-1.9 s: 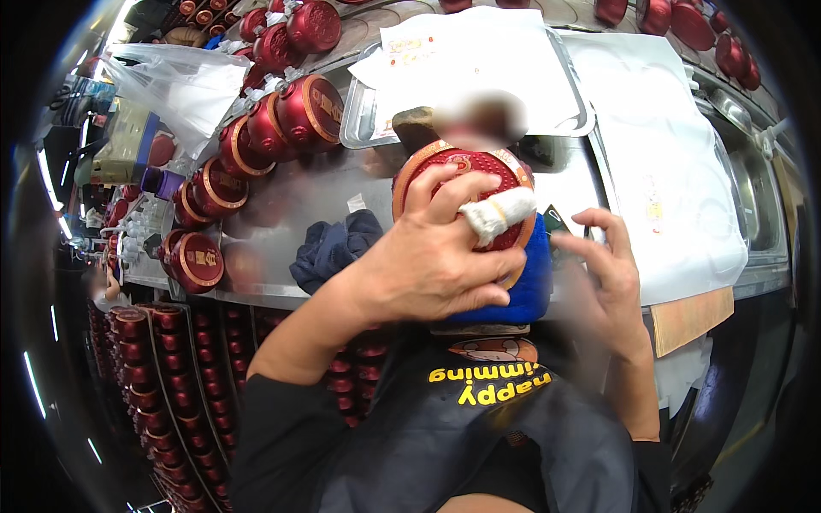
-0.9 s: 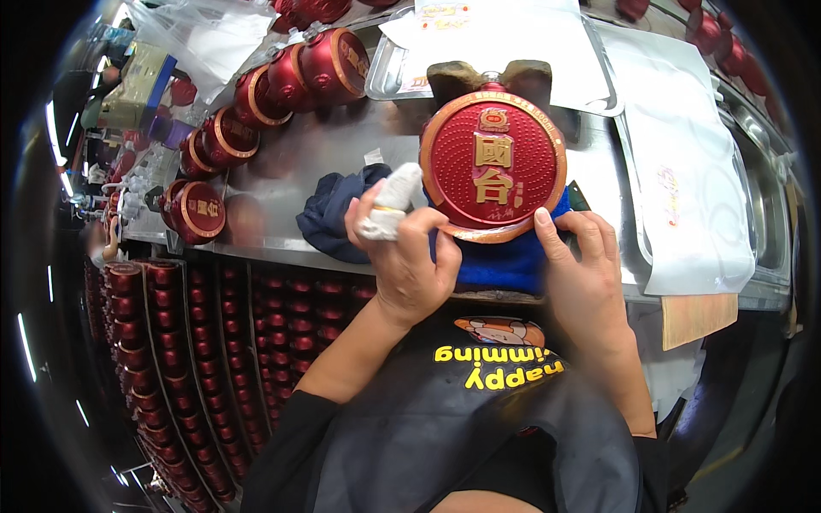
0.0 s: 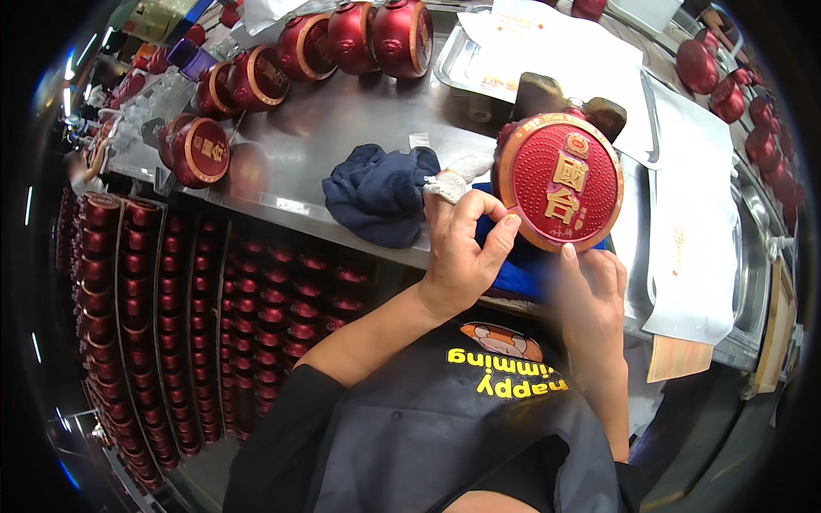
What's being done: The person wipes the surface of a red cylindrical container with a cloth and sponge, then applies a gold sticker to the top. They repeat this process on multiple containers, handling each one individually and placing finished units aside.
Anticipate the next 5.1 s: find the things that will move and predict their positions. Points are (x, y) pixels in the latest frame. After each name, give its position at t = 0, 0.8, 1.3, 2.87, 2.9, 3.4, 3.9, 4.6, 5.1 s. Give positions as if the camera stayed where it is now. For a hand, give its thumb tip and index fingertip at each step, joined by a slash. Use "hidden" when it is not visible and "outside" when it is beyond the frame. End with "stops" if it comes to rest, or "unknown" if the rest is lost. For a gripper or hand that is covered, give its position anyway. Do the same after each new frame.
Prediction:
left hand: (515, 222)/(500, 219) (543, 233)/(489, 152) (550, 246)/(487, 152) (546, 235)/(488, 150) (546, 235)/(488, 150) (547, 236)/(488, 149) (542, 232)/(488, 152) (542, 229)/(488, 152) (553, 309)/(540, 220)
right hand: (577, 292)/(561, 244) (583, 294)/(567, 244) (584, 290)/(582, 240) stops

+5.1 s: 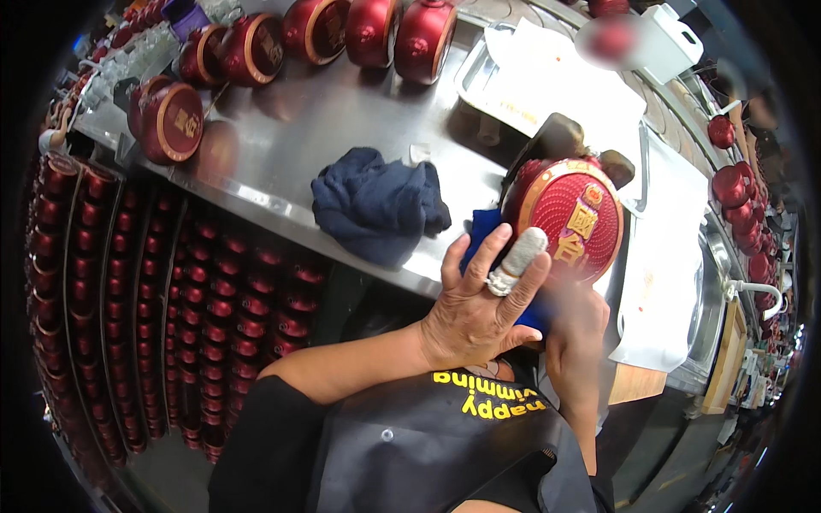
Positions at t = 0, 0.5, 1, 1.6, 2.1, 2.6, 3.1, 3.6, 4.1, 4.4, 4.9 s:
green scraper card: hidden (633, 295) (634, 290) (623, 236) (633, 166) (590, 284) (538, 273) (626, 193) (576, 289) (604, 271) (603, 267)
left hand: (541, 340)/(543, 257) (585, 237)/(600, 163) (556, 325)/(594, 292) (524, 299)/(526, 219) (517, 282)/(486, 185) (526, 267)/(487, 178) (496, 246)/(496, 184) (523, 268)/(497, 187) (530, 269)/(490, 178) (522, 266)/(487, 180) (538, 306)/(570, 248)
right hand: (560, 324)/(564, 279) (629, 301)/(645, 277) (641, 289)/(642, 277) (625, 229)/(628, 220) (636, 147)/(641, 132) (597, 278)/(613, 261) (545, 285)/(556, 271) (629, 176)/(637, 173) (576, 291)/(584, 279) (604, 270)/(607, 260) (604, 265)/(605, 257)

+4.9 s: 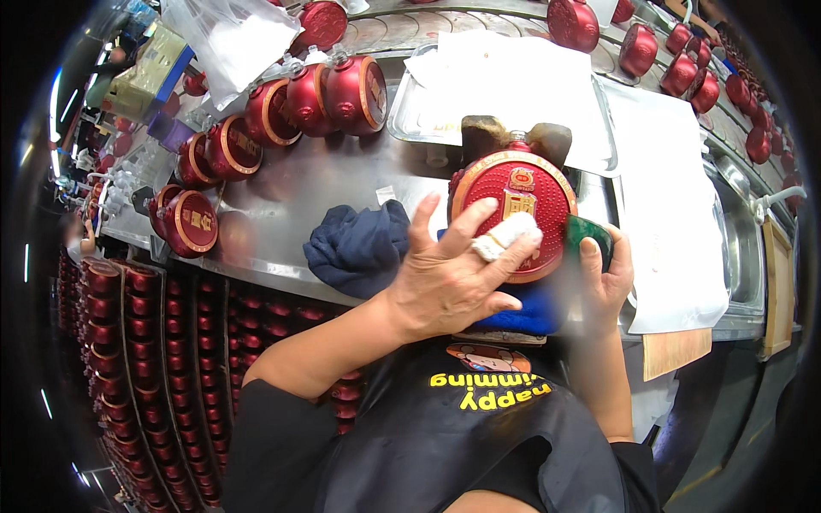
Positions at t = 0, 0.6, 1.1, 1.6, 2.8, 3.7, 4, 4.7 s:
navy blue cloth: (355, 249) (355, 249) (360, 203) (552, 165) (421, 254) (553, 207) (535, 191) (532, 223)
green scraper card: (586, 241) (586, 239) (583, 243) (577, 247) (620, 255) (591, 252) (599, 253) (602, 264)
left hand: (516, 302)/(529, 236) (464, 250)/(472, 201) (344, 203)/(343, 180) (524, 204)/(536, 168) (542, 277)/(559, 261) (516, 232)/(528, 218) (489, 208)/(507, 193) (487, 240)/(514, 215)
right hand: (584, 240)/(589, 231) (583, 239)/(588, 229) (582, 242)/(586, 230) (573, 246)/(583, 235) (630, 257)/(626, 247) (597, 255)/(593, 242) (603, 254)/(599, 243) (613, 257)/(609, 247)

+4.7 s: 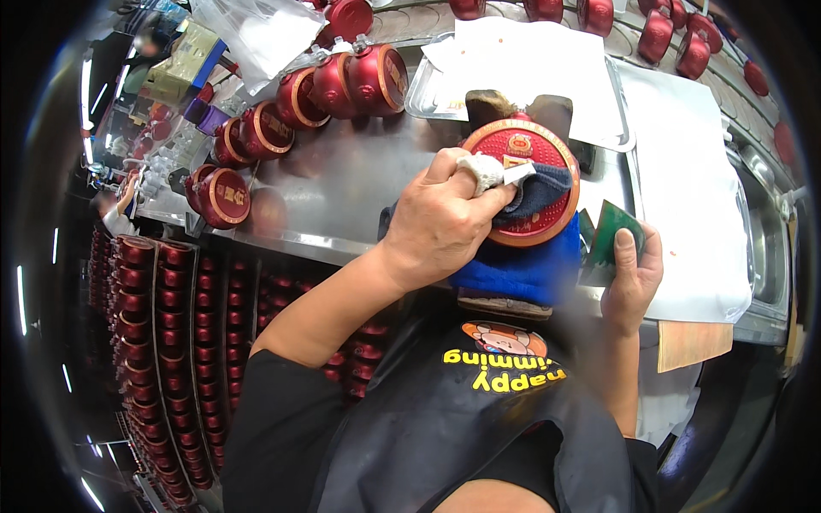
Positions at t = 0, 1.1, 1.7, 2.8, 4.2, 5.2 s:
red round bottle with gold rim: (518, 180) (518, 180) (518, 180) (371, 186) (245, 191) (245, 191)
red round bottle without gold rim: hidden hidden hidden hidden (643, 5) (521, 182)
navy blue cloth: (535, 190) (477, 207) (427, 209) (381, 190) stops
green scraper card: (613, 239) (583, 224) (617, 231) (688, 230) (701, 20) (590, 243)
left hand: (490, 205)/(517, 181) (459, 229)/(475, 205) (558, 223)/(575, 216) (353, 167)/(355, 148) (390, 207)/(381, 168) (496, 145)/(496, 140)
right hand: (623, 231)/(620, 222) (585, 217)/(583, 209) (625, 227)/(622, 221) (698, 220)/(698, 208) unknown

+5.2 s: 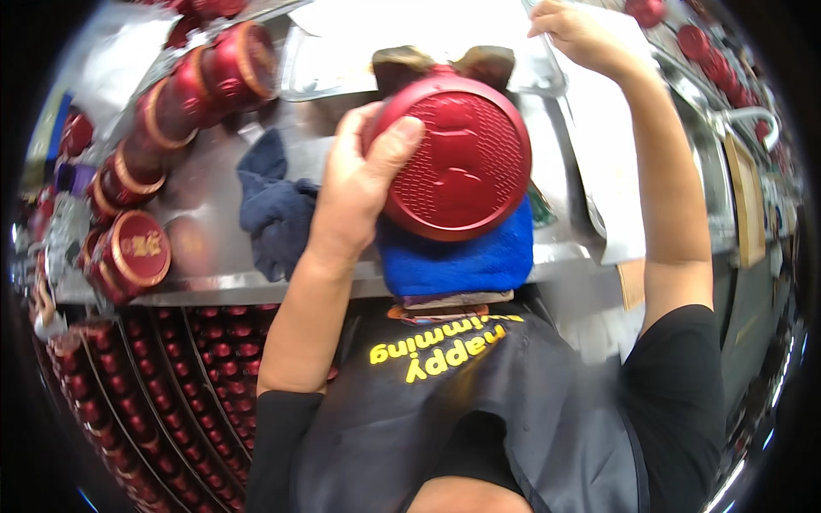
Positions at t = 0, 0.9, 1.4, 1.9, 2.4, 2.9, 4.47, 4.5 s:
red round bottle without gold rim: (449, 156) (431, 156) (423, 158) (438, 158) (453, 153) (447, 156) stops
gold lettering sticker: hidden hidden hidden (673, 140) (632, 122) (495, 167) (466, 169) (465, 167)
left hand: (414, 119)/(405, 107) (366, 117)/(391, 102) (361, 118)/(387, 105) (386, 120)/(390, 103) (418, 120)/(406, 102) (415, 153)/(365, 105) (442, 164)/(374, 104) (430, 144)/(377, 101)
right hand: (549, 30)/(535, 32) (685, 195)/(680, 183) (682, 179)/(693, 186) (693, 141)/(695, 141) (645, 110)/(649, 110) (505, 124)/(514, 122) (498, 91)/(501, 61) (499, 97)/(502, 60)

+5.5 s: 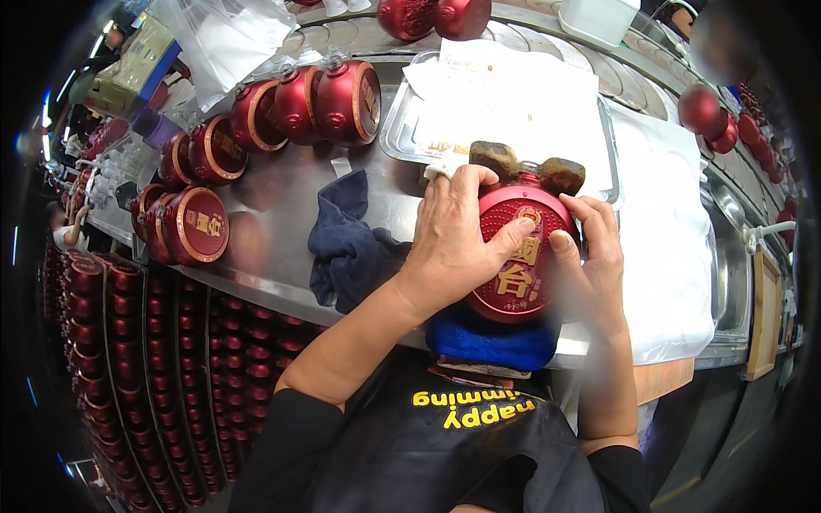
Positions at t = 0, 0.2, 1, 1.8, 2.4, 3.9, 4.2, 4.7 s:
green scraper card: (572, 303) (572, 303) (572, 303) (572, 303) hidden hidden hidden (511, 234)
left hand: (526, 227)/(488, 180) (530, 223)/(489, 179) (511, 285)/(471, 190) (505, 268)/(468, 191) (516, 242)/(473, 183) (527, 226)/(493, 177) (529, 227)/(494, 175) (507, 284)/(500, 179)
right hand: (550, 230)/(565, 199) (549, 232)/(565, 199) (523, 329)/(524, 289) (526, 331)/(525, 296) (528, 309)/(533, 261) (570, 274)/(537, 236) (572, 275)/(540, 238) (538, 263)/(539, 256)

